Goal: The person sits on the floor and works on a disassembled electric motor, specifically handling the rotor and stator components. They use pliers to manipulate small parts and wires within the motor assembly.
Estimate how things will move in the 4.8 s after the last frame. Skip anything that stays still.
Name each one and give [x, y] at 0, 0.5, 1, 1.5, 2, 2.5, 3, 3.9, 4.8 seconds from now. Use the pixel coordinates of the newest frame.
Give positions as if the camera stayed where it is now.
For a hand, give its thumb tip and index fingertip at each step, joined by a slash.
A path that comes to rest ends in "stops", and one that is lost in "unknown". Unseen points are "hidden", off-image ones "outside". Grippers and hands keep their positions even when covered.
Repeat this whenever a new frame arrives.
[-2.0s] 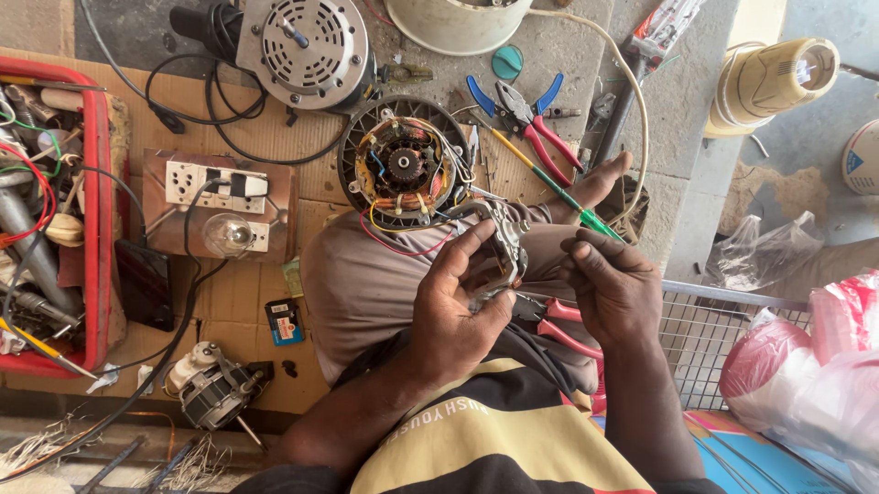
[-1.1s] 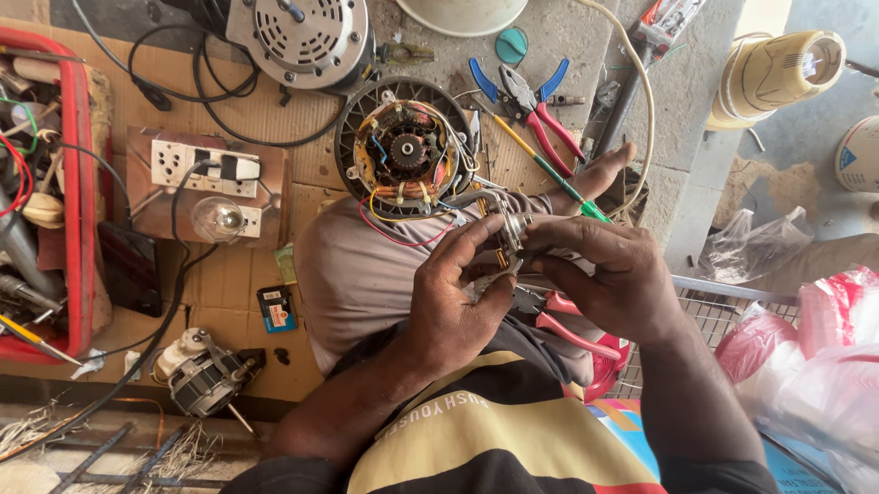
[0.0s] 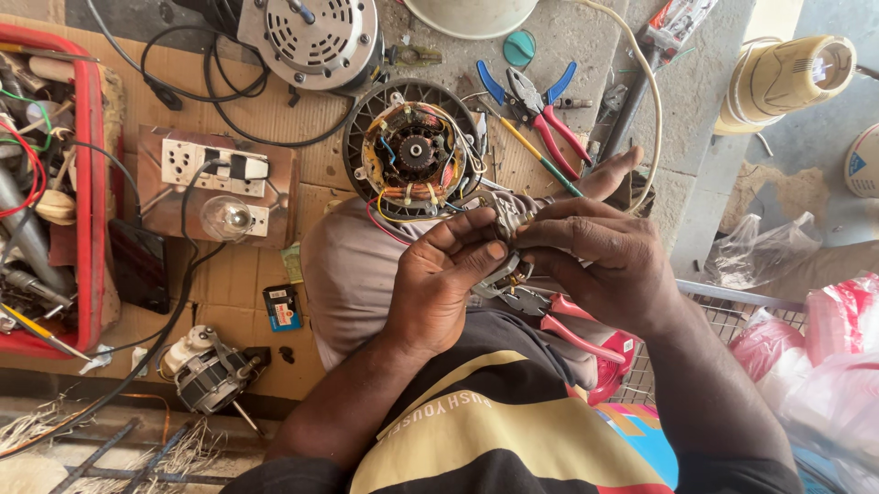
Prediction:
metal motor end bracket with brush holders: [504, 236] [494, 239] [502, 229] [504, 220] [463, 221] [490, 227] [495, 230] [499, 233] [481, 226]
left hand: [494, 251]/[492, 217] [474, 234]/[477, 206] [491, 248]/[480, 213] [505, 249]/[486, 217] [456, 246]/[444, 211] [476, 258]/[464, 220] [478, 257]/[467, 219] [481, 260]/[473, 226] [481, 276]/[474, 239]
right hand: [532, 263]/[524, 235] [552, 283]/[514, 231] [559, 244]/[554, 213] [530, 257]/[519, 231] [482, 261]/[491, 235] [517, 269]/[521, 244] [520, 271]/[523, 235] [535, 246]/[518, 231] [519, 264]/[509, 235]

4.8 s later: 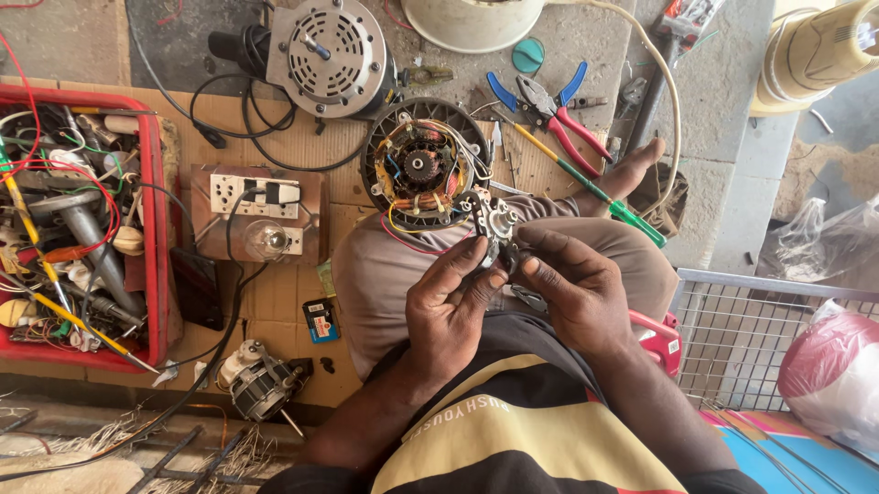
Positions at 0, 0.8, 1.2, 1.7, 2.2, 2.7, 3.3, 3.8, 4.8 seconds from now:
metal motor end bracket with brush holders: [494, 229] [471, 229] [475, 227] [473, 224] [479, 222] [489, 235] [492, 233] [493, 240] [493, 228]
left hand: [497, 278]/[486, 242] [432, 242]/[443, 216] [438, 245]/[448, 216] [441, 251]/[448, 223] [433, 243]/[452, 227] [461, 247]/[467, 237] [459, 250]/[470, 241] [462, 257]/[477, 249] [447, 248]/[468, 237]
right hand: [535, 264]/[525, 236] [553, 243]/[550, 219] [490, 291]/[506, 190] [482, 283]/[519, 181] [492, 286]/[523, 174] [518, 217]/[524, 185] [517, 210]/[527, 175] [510, 217]/[513, 179] [520, 201]/[520, 169]

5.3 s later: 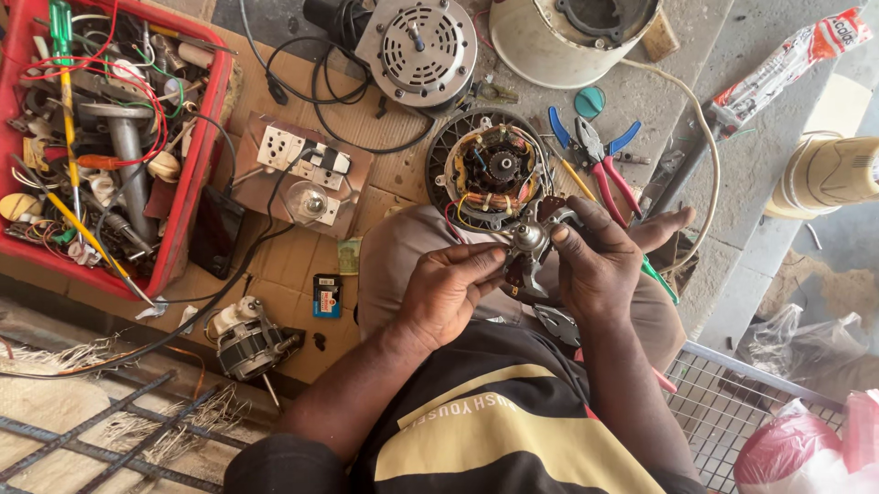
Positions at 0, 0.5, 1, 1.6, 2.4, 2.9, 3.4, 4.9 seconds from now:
metal motor end bracket with brush holders: [530, 247] [525, 247] [521, 242] [527, 241] [527, 243] [529, 242] [540, 237] [559, 259]
left hand: [491, 255]/[504, 247] [503, 261]/[514, 246] [501, 260]/[506, 244] [503, 260]/[506, 248] [494, 274]/[506, 250] [525, 309]/[506, 228] [545, 296]/[520, 213] [545, 284]/[549, 232]
right hand: [560, 232]/[570, 204] [551, 234]/[566, 202] [545, 233]/[563, 201] [558, 229]/[570, 199] [563, 225]/[570, 199] [571, 217]/[573, 200] [578, 251]/[564, 200] [605, 268]/[551, 217]

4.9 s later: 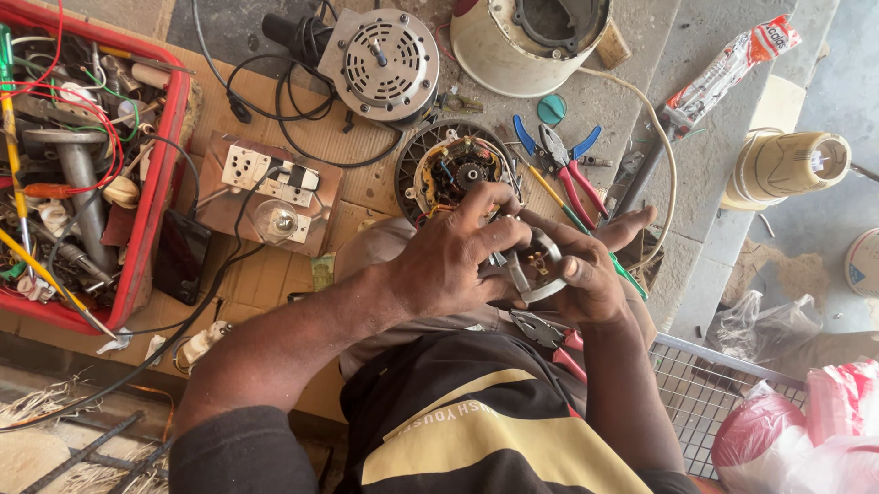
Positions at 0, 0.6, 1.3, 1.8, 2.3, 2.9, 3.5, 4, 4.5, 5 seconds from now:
metal motor end bracket with brush holders: [533, 263] [560, 236] [558, 239] [554, 238] [519, 276] [515, 268] [512, 273] [513, 277] [509, 280] [508, 282]
left hand: [521, 289]/[521, 239] [525, 224]/[554, 196] [537, 221]/[547, 193] [517, 262]/[524, 256] [487, 250]/[531, 255] [521, 271]/[533, 267] [520, 273]/[532, 275] [517, 276]/[533, 278] [502, 270]/[522, 272] [502, 273]/[521, 275]
right hand: [576, 269]/[523, 223] [605, 222]/[534, 210] [608, 221]/[532, 212] [602, 238]/[535, 233] [527, 329]/[525, 245] [524, 353]/[542, 286] [532, 351]/[546, 295] [542, 355]/[547, 301] [507, 361]/[527, 301] [524, 353]/[539, 295]

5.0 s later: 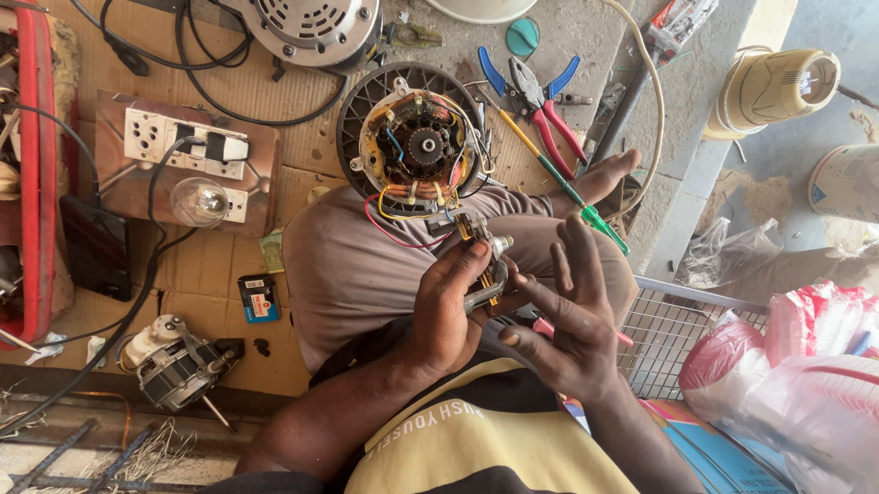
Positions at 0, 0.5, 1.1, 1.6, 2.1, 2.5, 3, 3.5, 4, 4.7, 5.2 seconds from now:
metal motor end bracket with brush holders: [483, 261] [482, 262] [479, 264] [478, 268] [477, 268] [469, 267] [466, 263] [478, 254] [485, 258] [481, 261] [482, 267]
left hand: [475, 248]/[497, 249] [478, 252]/[498, 252] [473, 263]/[502, 260] [447, 259]/[502, 277] [444, 257]/[498, 268] [438, 255]/[481, 284] [434, 242]/[489, 266] [448, 235]/[499, 251] [447, 243]/[499, 239] [468, 244]/[496, 255] [469, 244]/[492, 261]
right hand: [505, 342]/[519, 276] [541, 333]/[542, 277] [499, 276]/[505, 252] [520, 284]/[509, 257] [504, 291]/[516, 242] [479, 288]/[491, 258] [499, 298]/[498, 252] [472, 356]/[487, 277] [475, 354]/[499, 282] [498, 342]/[517, 269] [507, 361]/[514, 291]

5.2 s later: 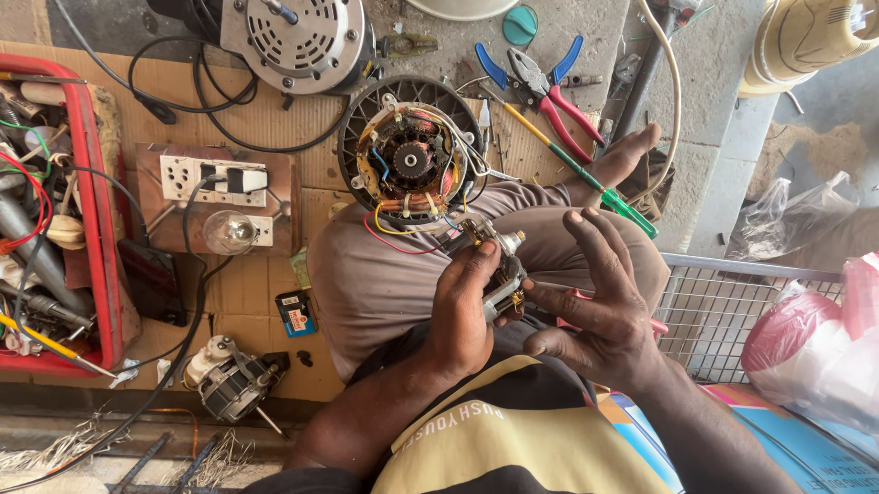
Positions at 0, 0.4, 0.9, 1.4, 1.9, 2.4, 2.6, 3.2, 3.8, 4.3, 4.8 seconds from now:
metal motor end bracket with brush holders: [496, 266] [495, 264] [491, 263] [487, 277] [474, 275] [454, 268] [444, 263] [440, 255] [454, 271] [477, 258] [475, 207]
left hand: [482, 245]/[508, 259] [480, 246]/[509, 257] [473, 245]/[502, 263] [468, 271]/[498, 289] [443, 260]/[487, 277] [430, 249]/[497, 279] [419, 249]/[473, 268] [416, 249]/[464, 268] [423, 254]/[504, 269] [449, 253]/[495, 235] [477, 182]/[496, 162]
right hand: [528, 359]/[529, 287] [538, 339]/[538, 279] [542, 343]/[540, 280] [514, 298]/[515, 240] [496, 282]/[512, 261] [513, 300]/[500, 258] [490, 276]/[488, 240] [463, 263]/[475, 240] [539, 129]/[526, 91] [478, 97]/[479, 93] [469, 76]/[474, 84]

